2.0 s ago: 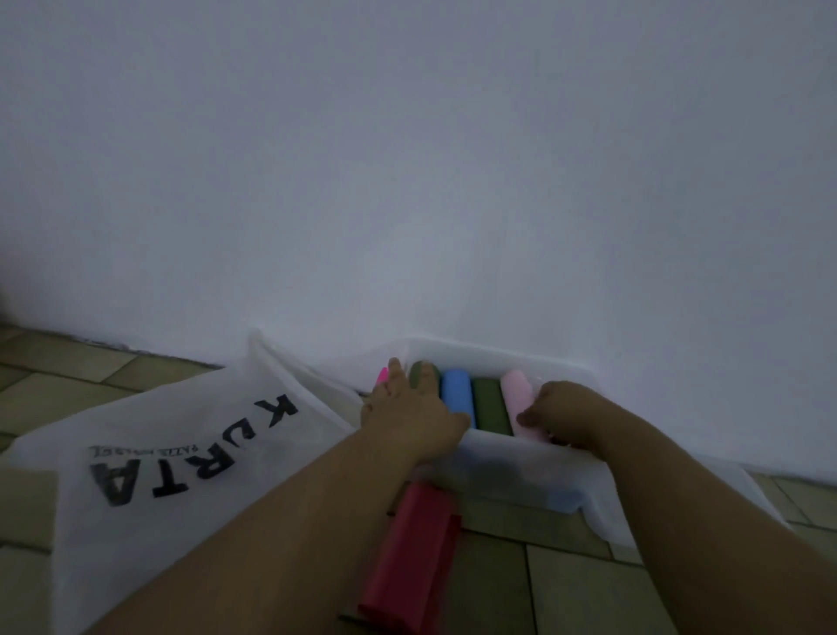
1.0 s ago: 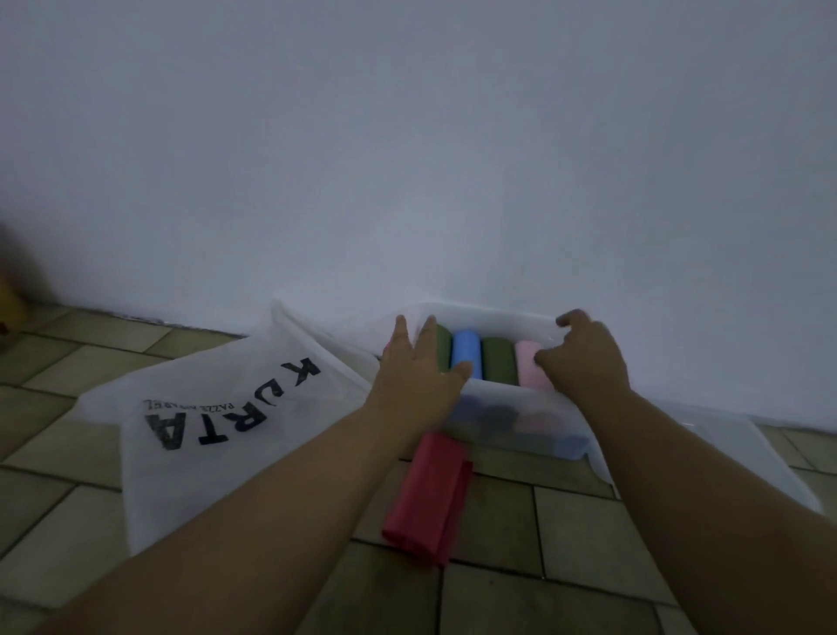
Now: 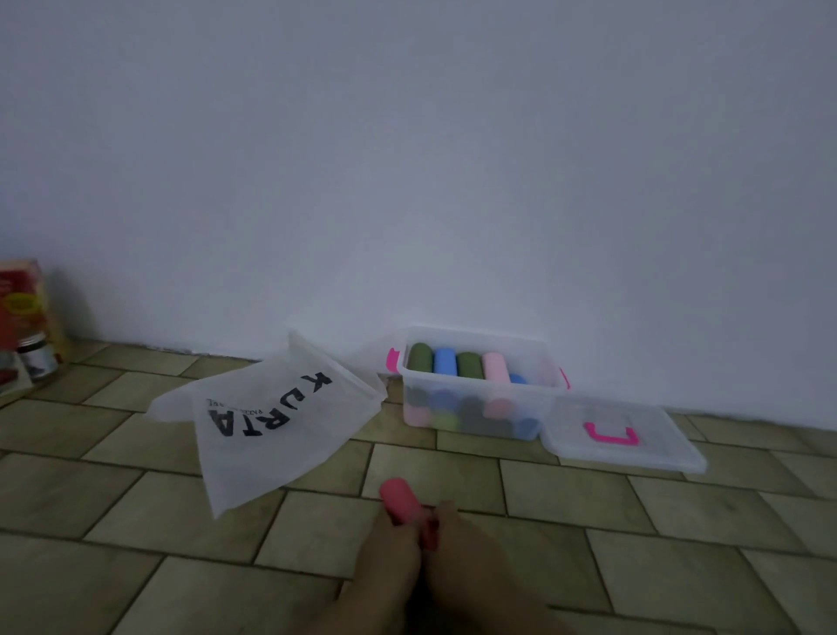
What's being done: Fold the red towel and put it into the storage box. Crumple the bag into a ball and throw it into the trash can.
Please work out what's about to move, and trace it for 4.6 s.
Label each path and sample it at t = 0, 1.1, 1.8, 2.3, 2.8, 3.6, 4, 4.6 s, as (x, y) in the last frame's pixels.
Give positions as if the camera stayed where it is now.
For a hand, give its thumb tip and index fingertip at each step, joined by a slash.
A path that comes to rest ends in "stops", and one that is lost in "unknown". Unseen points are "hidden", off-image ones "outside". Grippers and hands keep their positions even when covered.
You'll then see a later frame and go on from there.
red rolled towel: (408, 511) (527, 362) (515, 366) stops
white KURTA bag: (265, 419) (265, 419) (265, 419) (265, 419) (272, 428) (366, 499) (382, 497) (414, 482)
left hand: (416, 520)/(415, 525) (455, 360)/(425, 332) (473, 371)/(454, 364) (473, 370)/(449, 370) (340, 446)/(316, 417) (418, 517)/(393, 457) (418, 513)/(404, 452) (361, 459)/(359, 440)
right hand: (414, 533)/(429, 503) (531, 346)/(533, 348) (496, 381)/(478, 377) (492, 385)/(483, 376) (422, 395)/(421, 368) (432, 506)/(450, 444) (438, 540)/(475, 485) (439, 539)/(476, 481)

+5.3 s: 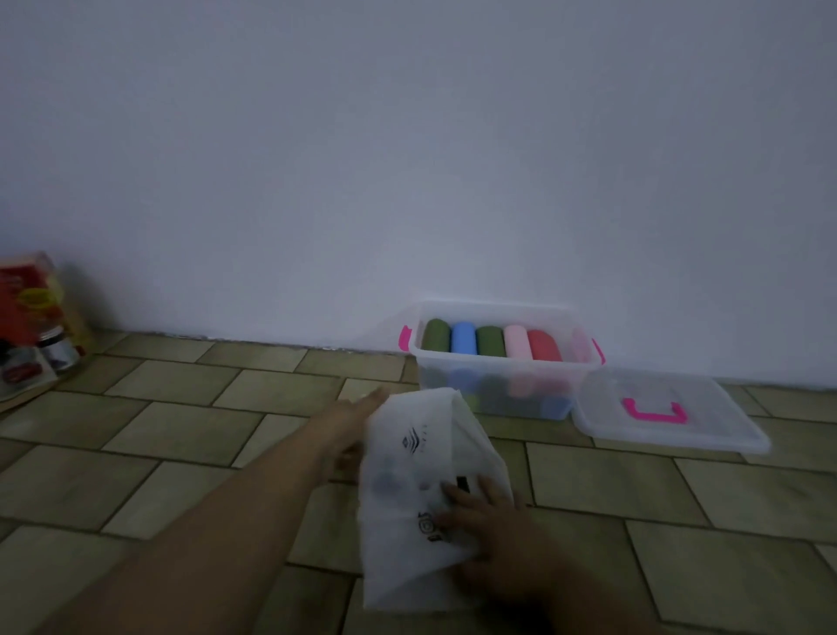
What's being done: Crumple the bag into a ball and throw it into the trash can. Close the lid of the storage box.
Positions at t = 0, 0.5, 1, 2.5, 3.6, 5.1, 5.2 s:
white KURTA bag: (425, 495) (449, 499) (216, 487) outside outside hidden hidden
left hand: (395, 392)/(382, 412) (438, 512)/(449, 486) (189, 509)/(171, 484) outside outside outside/(344, 552) outside/(346, 541)
right hand: (453, 565)/(428, 509) (444, 571)/(446, 493) (277, 562)/(296, 464) outside outside (367, 560)/(395, 502) (370, 563)/(396, 503)

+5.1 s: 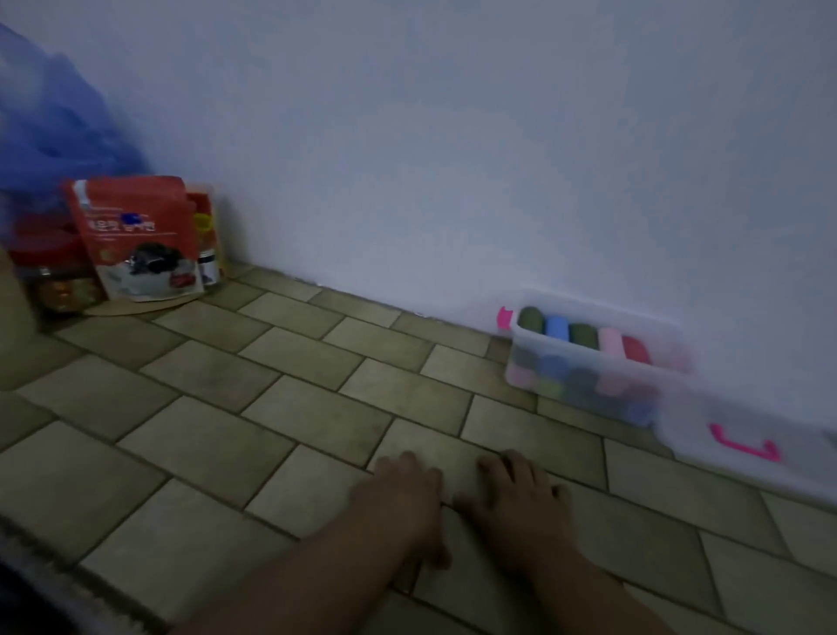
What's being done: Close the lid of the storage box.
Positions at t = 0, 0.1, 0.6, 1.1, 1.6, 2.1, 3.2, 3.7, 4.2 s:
clear box lid with pink handle: (751, 443) (751, 443) (751, 443) (782, 443) (690, 330) (597, 323) stops
left hand: (448, 560)/(432, 482) (448, 552)/(434, 475) (576, 465)/(538, 410) (571, 449)/(536, 403) (524, 279)/(504, 296) (517, 288)/(512, 305) (539, 301)/(496, 299) (539, 299)/(514, 301) (546, 288)/(511, 277)
right hand: (457, 492)/(479, 455) (458, 495)/(480, 457) (666, 440)/(695, 433) (698, 419)/(705, 423) (598, 315)/(606, 311) (631, 306)/(633, 299) (678, 349)/(709, 345) (678, 335)/(689, 348) (669, 327)/(698, 329)

